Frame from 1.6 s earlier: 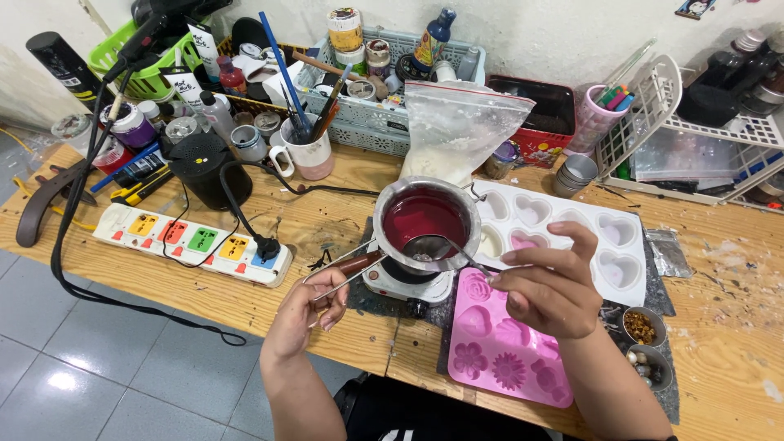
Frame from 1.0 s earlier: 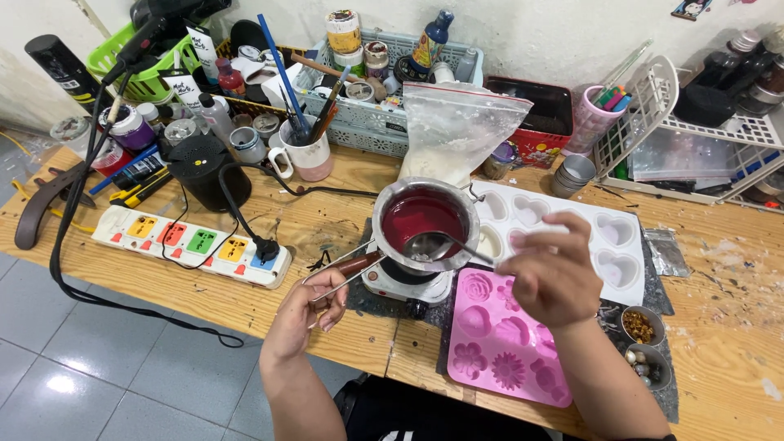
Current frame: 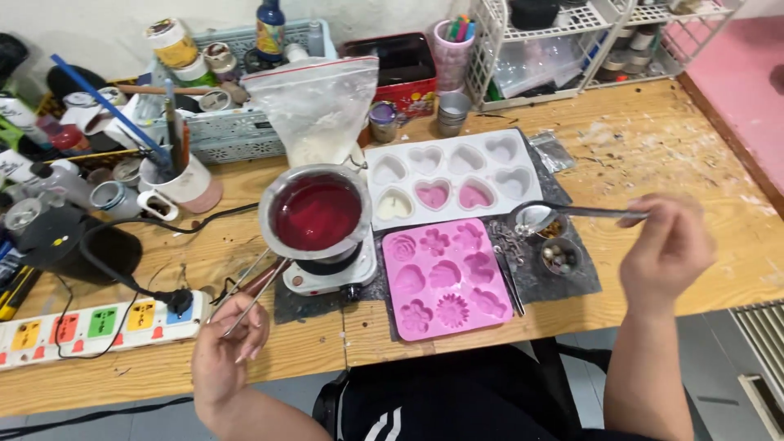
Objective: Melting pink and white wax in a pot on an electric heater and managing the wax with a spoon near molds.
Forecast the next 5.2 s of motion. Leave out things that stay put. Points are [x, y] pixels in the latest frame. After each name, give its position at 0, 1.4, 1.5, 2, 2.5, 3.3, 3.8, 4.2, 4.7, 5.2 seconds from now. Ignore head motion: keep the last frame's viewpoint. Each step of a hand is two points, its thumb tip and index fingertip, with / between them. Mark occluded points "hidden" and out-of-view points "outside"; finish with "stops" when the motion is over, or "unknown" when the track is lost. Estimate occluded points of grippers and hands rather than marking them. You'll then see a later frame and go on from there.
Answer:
metal spoon: [573, 212] [352, 201] [352, 203] [347, 212] [325, 196] [331, 215] [332, 212] [328, 203] [344, 196] [353, 189]
right hand: [663, 202]/[640, 207] [342, 206]/[349, 203] [347, 190]/[351, 196] [347, 195]/[354, 200] [323, 205]/[318, 196] [332, 212]/[320, 211] [335, 205]/[326, 208] [331, 208]/[321, 210] [345, 206]/[342, 204] [368, 159]/[358, 169]

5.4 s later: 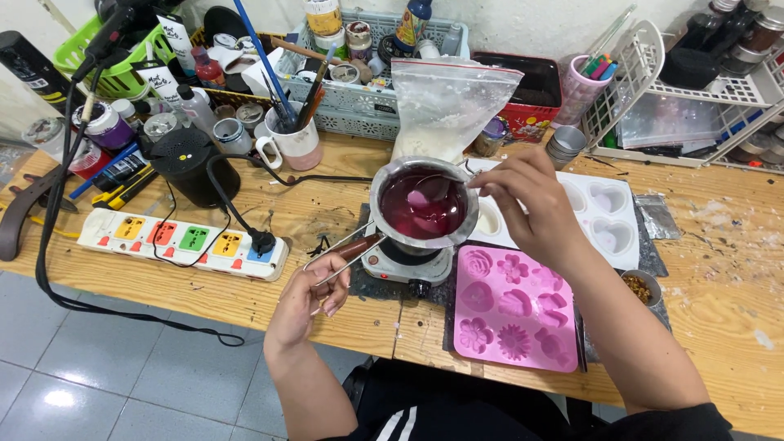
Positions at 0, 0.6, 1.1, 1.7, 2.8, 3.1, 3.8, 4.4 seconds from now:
metal spoon: [456, 181] [470, 191] stops
white silicone heart mold: [554, 214] [554, 214] [554, 214] [554, 214] [560, 194] stops
pink wax heart: [573, 228] [573, 228] [573, 228] [573, 228] [573, 228] [576, 215] [573, 214] [573, 194]
left hand: [323, 267]/[345, 280] [321, 262]/[347, 288] [526, 318]/[518, 310] [573, 247]/[575, 232] [572, 248]/[569, 225] [573, 226]/[563, 196] [580, 225]/[577, 199] [564, 186]/[563, 182]
right hand: [492, 182]/[481, 179] [524, 197]/[513, 170] [624, 231]/[624, 224] [606, 259]/[593, 270] [599, 222]/[591, 237] [607, 225]/[587, 231] [613, 225]/[606, 212] [603, 233]/[603, 223]

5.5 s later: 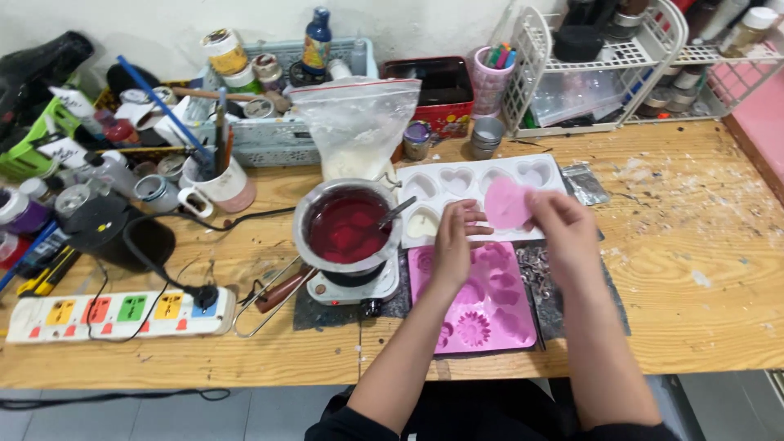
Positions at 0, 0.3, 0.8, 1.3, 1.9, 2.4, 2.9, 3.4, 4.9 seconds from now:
pink wax heart: [507, 203] [384, 192] [362, 220] [343, 231] stops
pink wax heart: [459, 210] [459, 210] [459, 210] [459, 210] [459, 210] [459, 210] [473, 203] [472, 208] [480, 202]
left hand: [456, 208]/[476, 206] [490, 229]/[486, 219] [490, 244]/[481, 214] [481, 245]/[464, 226] [479, 250]/[464, 237] [497, 251]/[476, 230] [464, 214]/[458, 217] [458, 222]/[444, 216] [469, 206]/[464, 191]
right hand: [530, 201]/[522, 206] [390, 171]/[392, 160] [354, 213]/[367, 205] [453, 142]/[459, 130] [480, 241]/[474, 223] [479, 218]/[480, 209] [482, 223]/[482, 218] [477, 211]/[470, 189] [498, 192]/[491, 187]

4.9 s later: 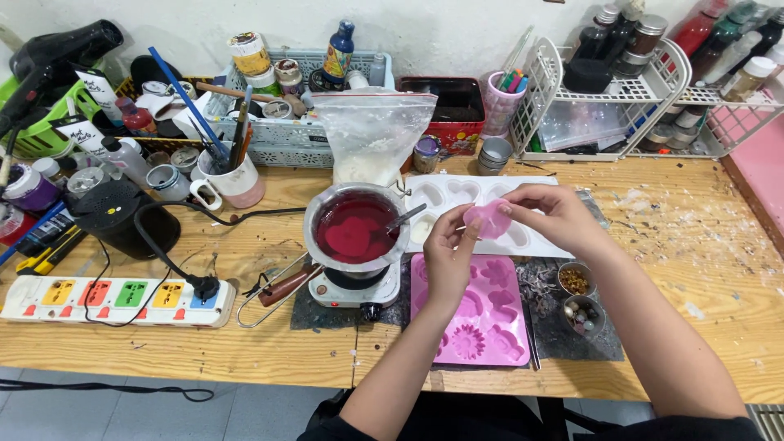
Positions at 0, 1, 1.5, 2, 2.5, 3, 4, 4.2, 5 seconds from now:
white silicone heart mold: [490, 214] [490, 214] [490, 214] [494, 215] [515, 217] [524, 209] [530, 211] [532, 212] [519, 216]
pink wax heart: [488, 219] [380, 220] [372, 230] stops
white wax heart: [421, 229] [421, 229] [421, 229] [421, 229] [421, 229] [421, 229] [477, 218] [477, 217] [505, 208]
left hand: [477, 222]/[473, 207] [493, 260]/[483, 256] [489, 265]/[473, 258] [490, 259]/[476, 251] [461, 227]/[435, 220] [454, 208]/[439, 205] [455, 195]/[444, 194] [456, 196]/[442, 192] [483, 207]/[484, 215]
right hand: [507, 211]/[500, 206] [373, 210]/[385, 204] [472, 155]/[476, 152] [487, 225]/[478, 203] [498, 218]/[493, 204] [477, 247]/[470, 206] [490, 222]/[480, 200] [485, 228]/[478, 211] [521, 208]/[510, 215]

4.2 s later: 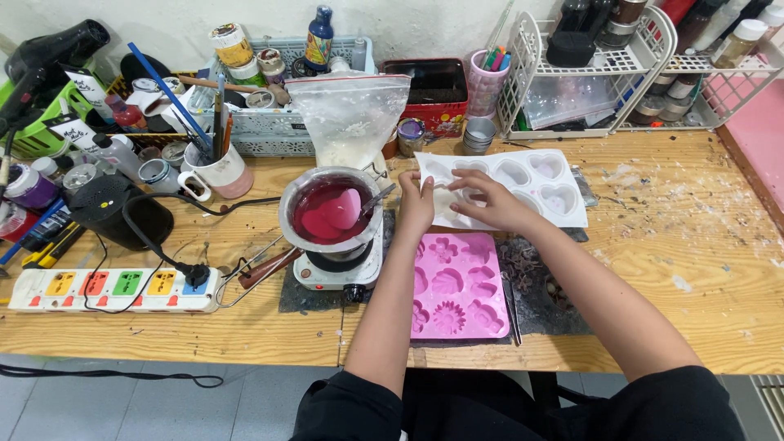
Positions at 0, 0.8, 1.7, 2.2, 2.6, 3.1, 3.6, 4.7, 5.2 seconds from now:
white wax heart: [446, 196] [465, 184] [458, 224] [464, 228] [464, 230] [453, 222] [468, 234] [469, 236] [455, 241]
broken white wax piece: hidden hidden hidden hidden hidden hidden hidden [403, 215] [316, 209]
left hand: [429, 178]/[417, 175] [447, 184]/[451, 194] [447, 209]/[454, 229] [447, 216]/[448, 252] [445, 212]/[447, 251] [438, 208]/[451, 219] [460, 215]/[454, 233] [404, 216]/[400, 214] [304, 198]/[303, 201]
right hand: [454, 207]/[447, 190] [485, 184]/[475, 192] [474, 235]/[462, 232] [488, 221]/[466, 236] [488, 220]/[467, 242] [477, 232]/[478, 208] [485, 226]/[468, 234] [487, 219]/[483, 237] [470, 223]/[464, 244]

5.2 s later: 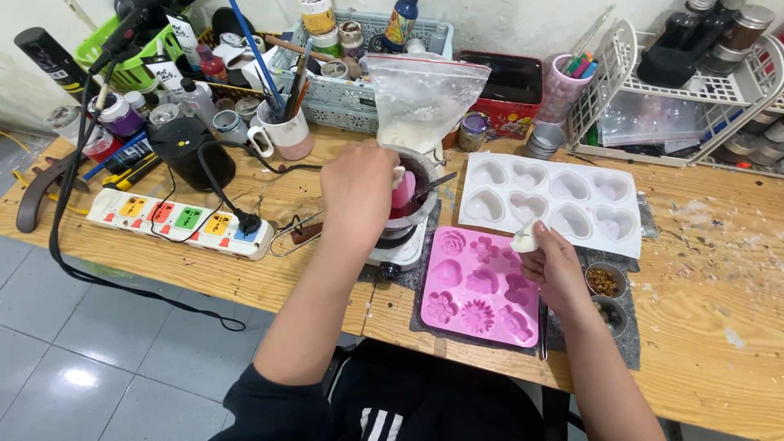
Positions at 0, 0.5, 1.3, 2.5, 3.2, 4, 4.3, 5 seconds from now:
metal spoon: [434, 185] [434, 185] [434, 185] [406, 187] [423, 183] [441, 182] stops
white wax heart: [526, 239] [515, 240] [485, 252] [356, 193] [377, 195] [407, 184] [413, 205] [413, 205]
broken white wax piece: [397, 178] [390, 181] [379, 187] stops
left hand: [387, 165]/[385, 168] [372, 187]/[369, 171] [491, 261]/[477, 259] [379, 201]/[369, 195] [395, 199]/[383, 201] [396, 198]/[393, 182] [403, 173]/[406, 168] [540, 269]/[547, 233]
right hand: [540, 225]/[529, 244] [535, 234]/[530, 250] [507, 246]/[494, 252] [400, 197]/[397, 182] [412, 182]/[415, 170] [461, 180]/[463, 172] [474, 187]/[480, 177] [594, 253]/[601, 242]

